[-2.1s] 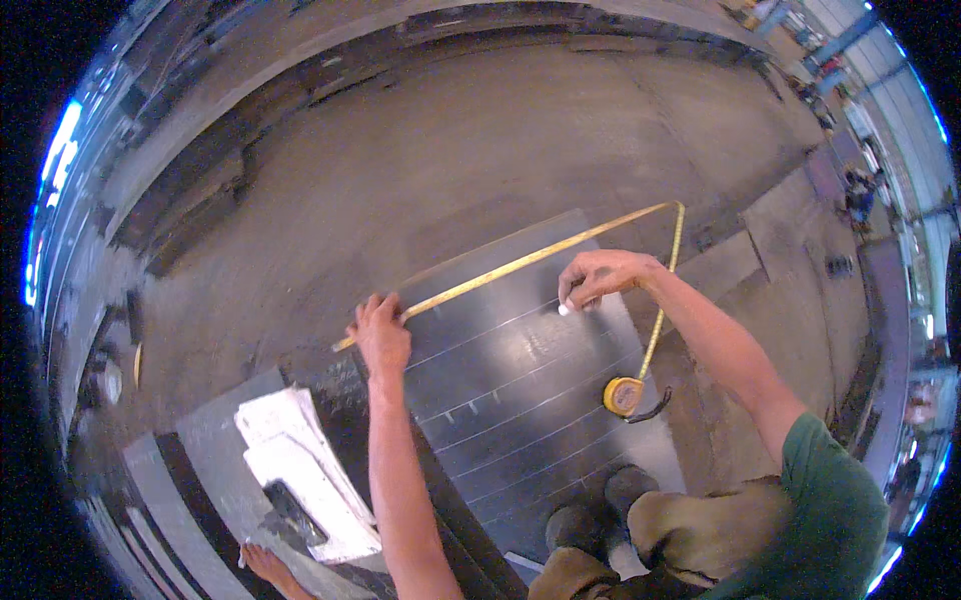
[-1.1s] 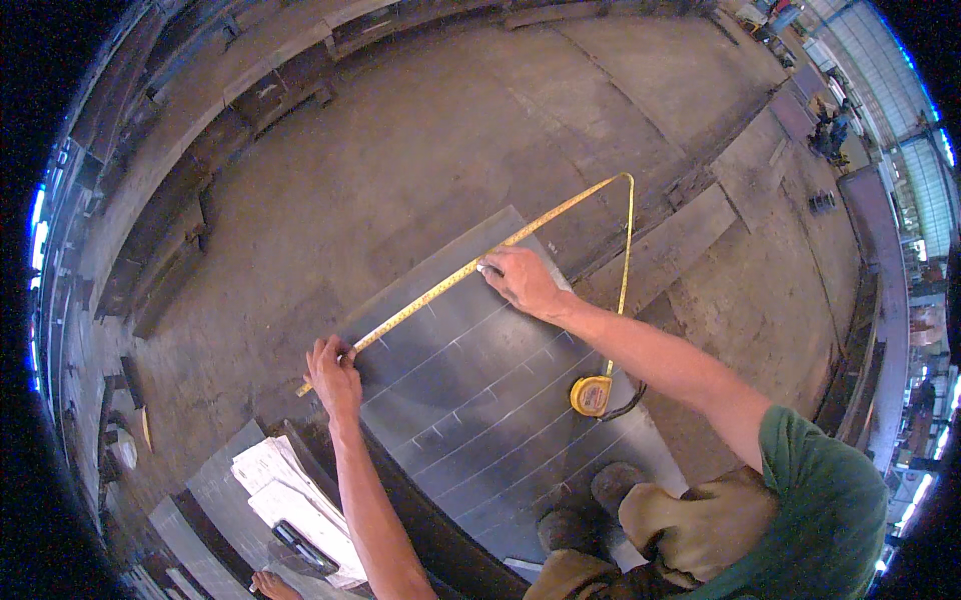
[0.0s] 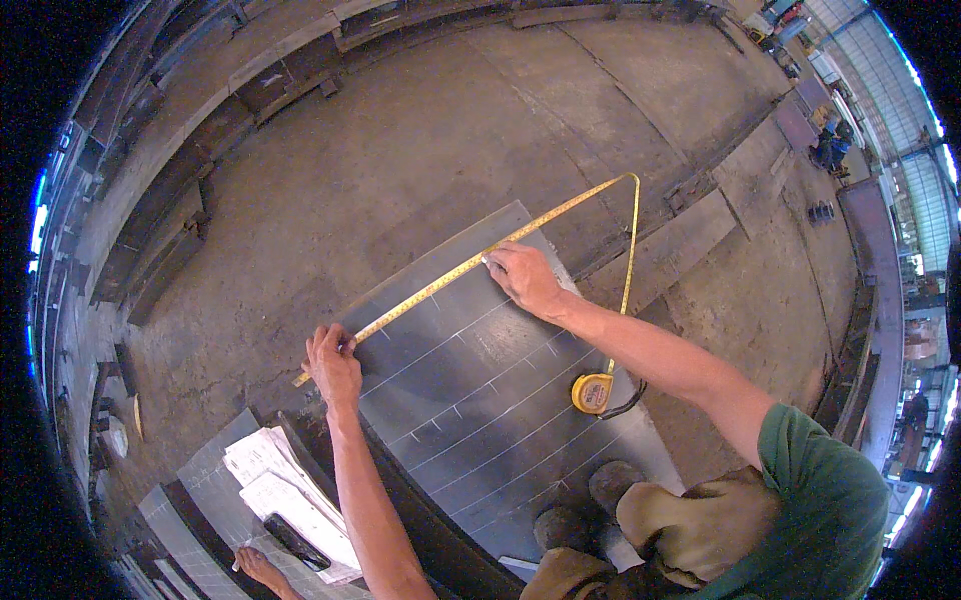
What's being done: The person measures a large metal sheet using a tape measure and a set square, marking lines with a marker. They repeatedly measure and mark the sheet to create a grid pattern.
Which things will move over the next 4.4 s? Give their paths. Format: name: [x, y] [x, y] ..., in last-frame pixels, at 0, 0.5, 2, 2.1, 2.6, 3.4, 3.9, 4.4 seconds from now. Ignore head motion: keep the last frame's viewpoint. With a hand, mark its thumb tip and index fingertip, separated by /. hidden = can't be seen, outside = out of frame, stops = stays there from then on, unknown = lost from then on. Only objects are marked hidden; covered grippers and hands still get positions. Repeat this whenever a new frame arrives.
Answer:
white marker: [488, 261] [486, 258] [570, 239] [576, 237] [575, 238] [577, 238] [576, 239] [553, 236]
left hand: [349, 341]/[346, 339] [349, 338]/[346, 336] [371, 380]/[366, 378] stops
right hand: [491, 269]/[491, 261] [488, 271]/[492, 265] [568, 250]/[562, 231] [574, 247]/[569, 229] [575, 248]/[570, 229] [574, 249]/[568, 230] [573, 251]/[567, 231] [549, 254]/[552, 236]

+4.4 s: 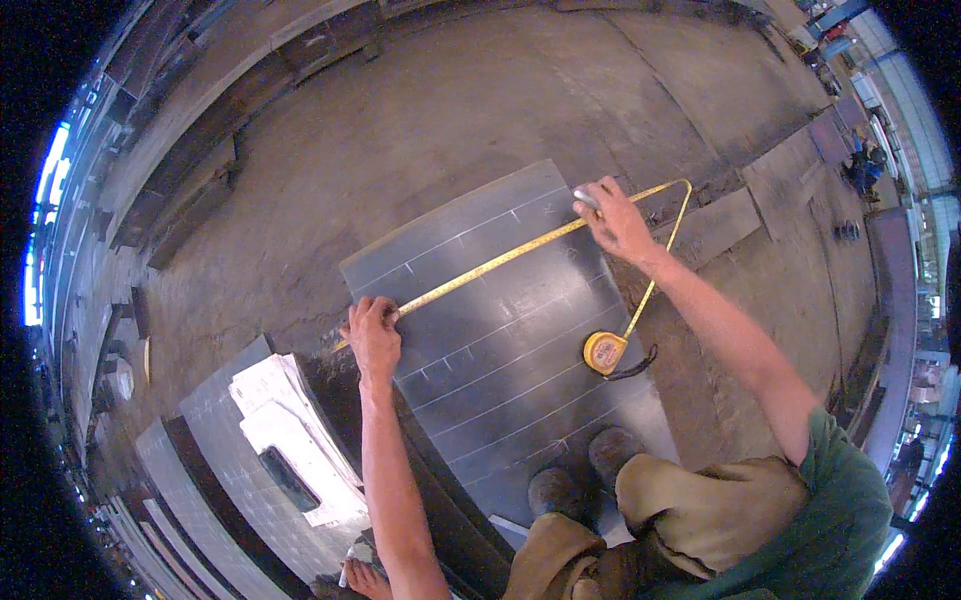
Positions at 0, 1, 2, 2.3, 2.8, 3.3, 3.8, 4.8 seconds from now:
yellow tape measure: [604, 352] [550, 238] [547, 238] [600, 363] [606, 352] stops
white marker: [583, 196] [439, 302] [429, 295] [499, 382] [549, 250] [541, 252] [540, 253] [590, 288]
right hand: [577, 213]/[582, 197] [445, 310]/[445, 301] [437, 317]/[439, 309] [498, 383]/[501, 377] [553, 259]/[553, 247] [542, 265]/[540, 247] [543, 263]/[539, 245] [609, 295]/[605, 279]

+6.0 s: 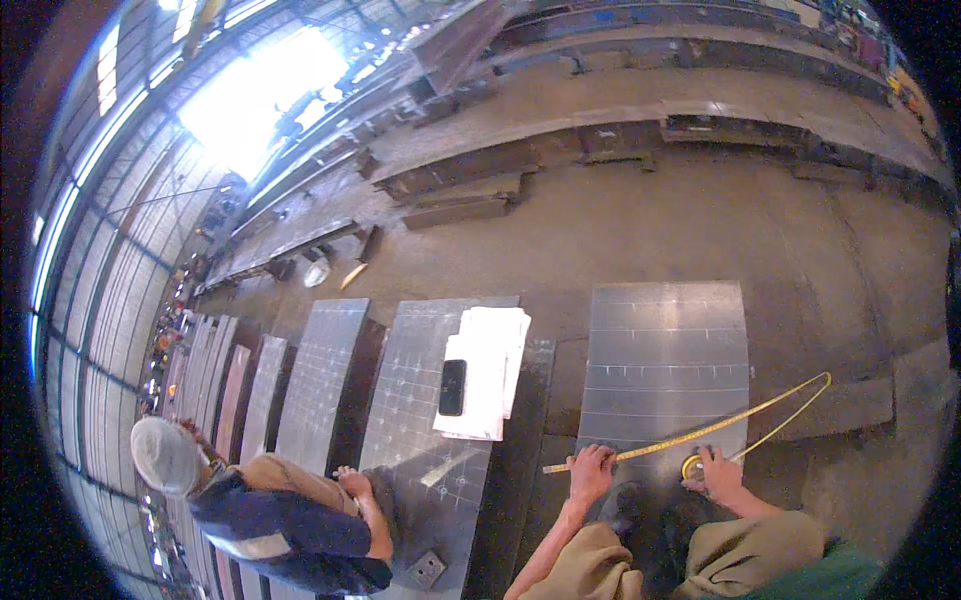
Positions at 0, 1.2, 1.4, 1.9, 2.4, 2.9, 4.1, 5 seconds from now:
yellow tape measure: [692, 469] [701, 469] [685, 476] [694, 472] [696, 468] [700, 469] [718, 477] [688, 476]
white marker: [698, 466] [667, 429] [648, 425] [656, 423] [675, 394] [695, 373] [637, 457] [683, 485]
metal L-shaped set square: [577, 513] [577, 513] [559, 521] [550, 527] [495, 503] [592, 371] [639, 309] [653, 303]
left hand: [608, 460]/[608, 457] [565, 518]/[546, 510] [551, 547]/[533, 539] [565, 534]/[550, 526] [502, 503]/[491, 502] [550, 374]/[545, 367] [776, 355]/[787, 339] [566, 483]/[560, 479]
right hand: [681, 486]/[701, 452] [668, 434]/[665, 429] [644, 432]/[649, 429] [651, 429]/[656, 423] [669, 399]/[672, 393] [694, 377]/[693, 373] [643, 465]/[641, 455] [676, 490]/[672, 467]

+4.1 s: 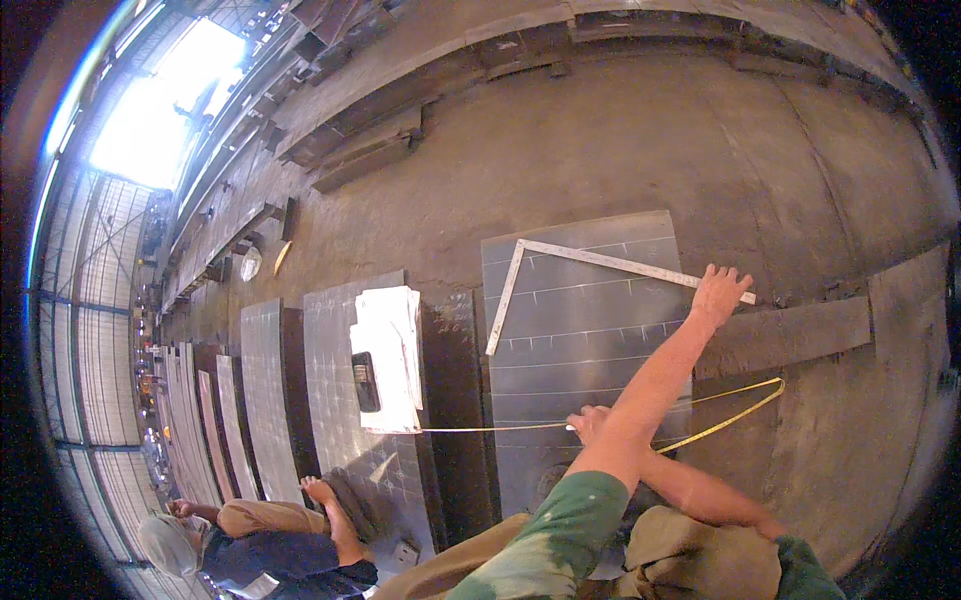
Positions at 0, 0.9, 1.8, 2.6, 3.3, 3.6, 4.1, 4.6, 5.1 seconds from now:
yellow tape measure: [668, 447] [624, 460] [675, 462] [647, 504] stops
white marker: [572, 427] [622, 465] [685, 458] [709, 445] [700, 422] stops
left hand: [737, 297]/[750, 278] [489, 474]/[485, 467] [510, 411]/[510, 405] [513, 432]/[519, 430] stops
right hand: [579, 437]/[577, 423] [615, 470]/[607, 447] [670, 467]/[702, 438] [703, 447]/[712, 434] [695, 425]/[699, 415] stops

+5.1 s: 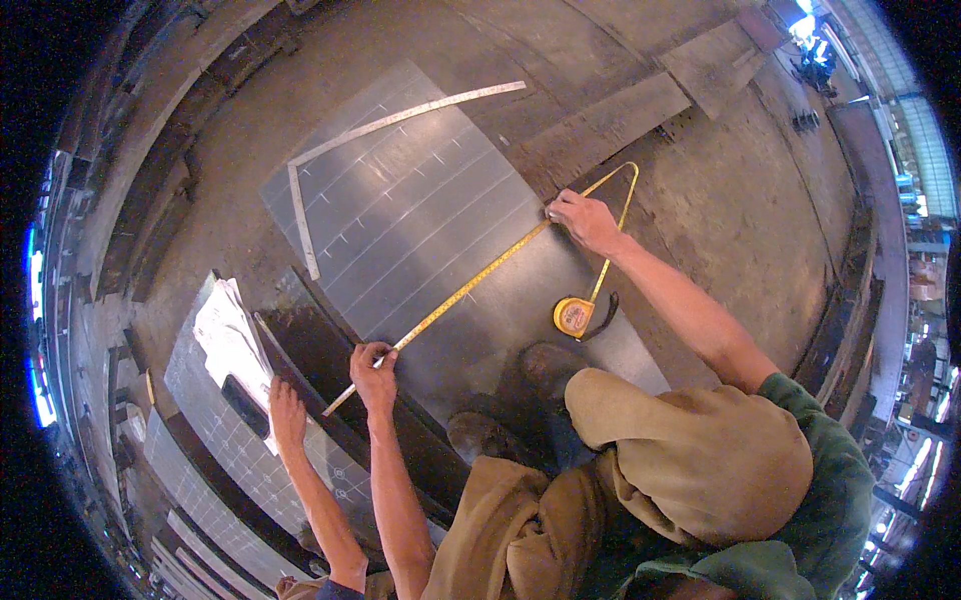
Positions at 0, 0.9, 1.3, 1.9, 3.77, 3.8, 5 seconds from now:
white marker: [553, 216] [552, 215] [552, 216] [508, 262] [546, 212] [546, 213] [566, 208]
right hand: [554, 219]/[548, 210] [553, 222]/[546, 209] [547, 226]/[548, 213] [509, 267]/[511, 263] [543, 226]/[542, 209] [544, 226]/[542, 210] [566, 212]/[564, 198]

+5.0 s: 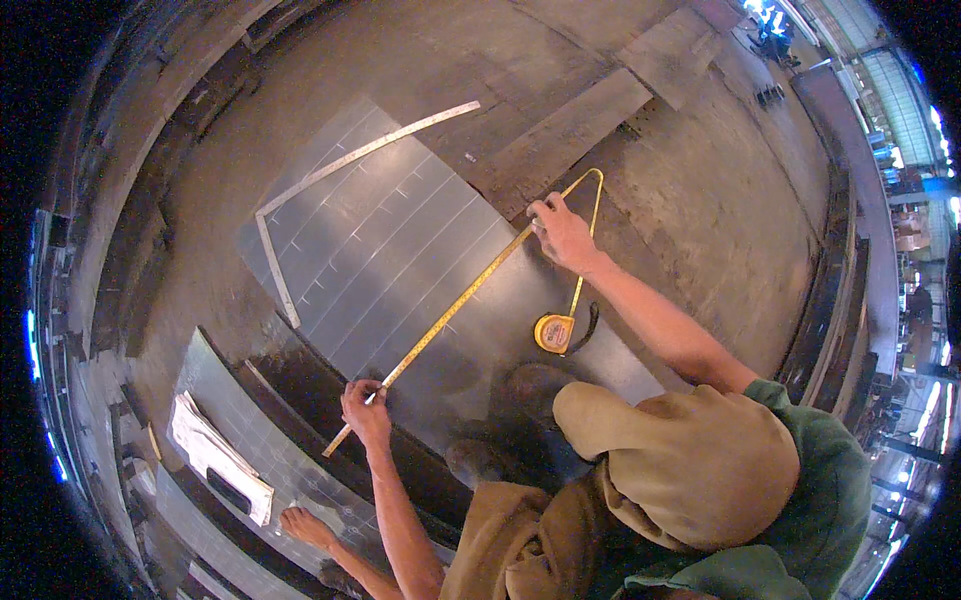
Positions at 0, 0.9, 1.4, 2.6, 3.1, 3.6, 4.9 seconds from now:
white marker: [536, 223] [533, 223] [547, 212] [562, 199] [562, 199] [564, 200] [496, 278]
right hand: [537, 228]/[533, 214] [537, 228]/[531, 222] [554, 218]/[546, 209] [563, 201]/[557, 196] [566, 199]/[559, 195] [565, 201]/[560, 191] [498, 282]/[497, 276]

